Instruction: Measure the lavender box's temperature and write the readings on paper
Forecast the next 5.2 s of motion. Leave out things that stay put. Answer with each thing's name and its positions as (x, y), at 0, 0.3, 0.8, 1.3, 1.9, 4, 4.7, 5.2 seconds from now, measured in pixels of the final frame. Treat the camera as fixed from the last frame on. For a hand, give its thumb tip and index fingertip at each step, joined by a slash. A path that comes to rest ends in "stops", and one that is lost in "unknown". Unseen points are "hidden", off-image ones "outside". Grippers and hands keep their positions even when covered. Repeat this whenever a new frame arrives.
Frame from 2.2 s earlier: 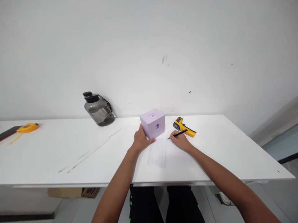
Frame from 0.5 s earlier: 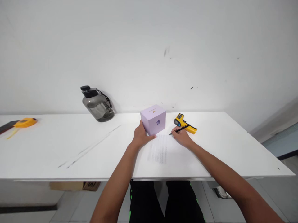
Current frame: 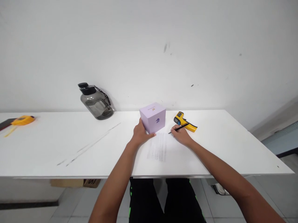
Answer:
black pen: (179, 128) (179, 128) (180, 127) (173, 137) (166, 138) stops
left hand: (155, 134)/(144, 118) (155, 134)/(144, 117) (154, 133)/(143, 117) (153, 127)/(146, 119) stops
right hand: (171, 130)/(173, 132) (172, 130)/(173, 132) (172, 129)/(173, 131) (171, 133)/(166, 131) (171, 135)/(164, 131) unknown

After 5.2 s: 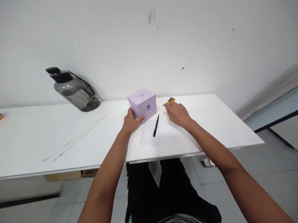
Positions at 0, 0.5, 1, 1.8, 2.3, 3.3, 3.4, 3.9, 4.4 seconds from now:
lavender box: (143, 104) (141, 105) (136, 104) stops
yellow infrared thermometer: (171, 100) (172, 103) (146, 110) (150, 112) stops
left hand: (145, 116)/(134, 107) (139, 112)/(132, 107) (136, 109)/(132, 109) (137, 112)/(133, 110) stops
right hand: (166, 111)/(164, 108) (171, 108)/(172, 106) (140, 120)/(144, 118) (143, 121)/(145, 119) stops

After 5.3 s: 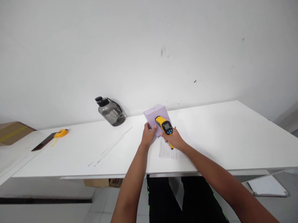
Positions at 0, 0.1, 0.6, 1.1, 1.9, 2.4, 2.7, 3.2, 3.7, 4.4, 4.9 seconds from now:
lavender box: (153, 118) (153, 118) (158, 120) (159, 120) stops
black pen: (172, 148) (172, 148) (172, 148) (172, 148) (174, 138) (179, 122) (190, 128) (187, 126) stops
yellow infrared thermometer: (165, 126) (166, 125) (184, 114) (185, 117) (190, 119) stops
left hand: (156, 126)/(152, 123) (156, 126)/(152, 123) (156, 125)/(151, 122) (160, 129)/(151, 123) (160, 128)/(151, 122) (161, 128)/(152, 122) stops
right hand: (160, 133)/(162, 131) (160, 132)/(163, 130) (180, 121)/(186, 111) (184, 124)/(185, 115) (177, 130)/(172, 131) (181, 124)/(185, 124) (181, 121)/(180, 127) (177, 125)/(179, 130) (177, 126)/(179, 132) stops

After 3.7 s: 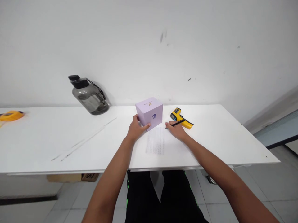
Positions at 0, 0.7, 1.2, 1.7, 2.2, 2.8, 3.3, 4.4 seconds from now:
black pen: (176, 125) (175, 124) (175, 123) (175, 123) (175, 123) (175, 122) (184, 122) (171, 138)
right hand: (166, 123)/(167, 129) (166, 123)/(168, 129) (166, 123)/(168, 129) (166, 123)/(169, 129) (166, 123)/(168, 129) (167, 122)/(170, 128) (172, 115)/(167, 122) (176, 121)/(180, 117)

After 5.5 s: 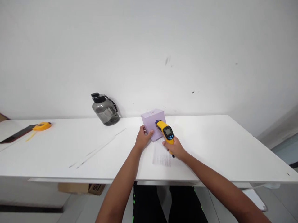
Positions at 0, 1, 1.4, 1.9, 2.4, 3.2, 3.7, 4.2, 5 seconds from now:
yellow infrared thermometer: (166, 132) (165, 132) (168, 131) (181, 124) (180, 124) (178, 124) stops
right hand: (162, 142)/(165, 139) (160, 143)/(163, 139) (163, 138)/(166, 133) (173, 127)/(177, 127) (172, 128)/(176, 128) (172, 129)/(175, 128) stops

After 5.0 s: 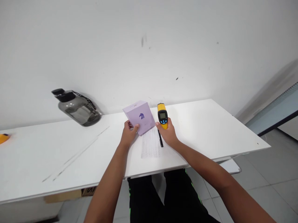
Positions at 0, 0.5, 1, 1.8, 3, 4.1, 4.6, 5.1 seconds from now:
black pen: (160, 137) (160, 137) (160, 137) (160, 137) (171, 127) (170, 124) stops
yellow infrared thermometer: (162, 116) (164, 115) (166, 114) (169, 115) stops

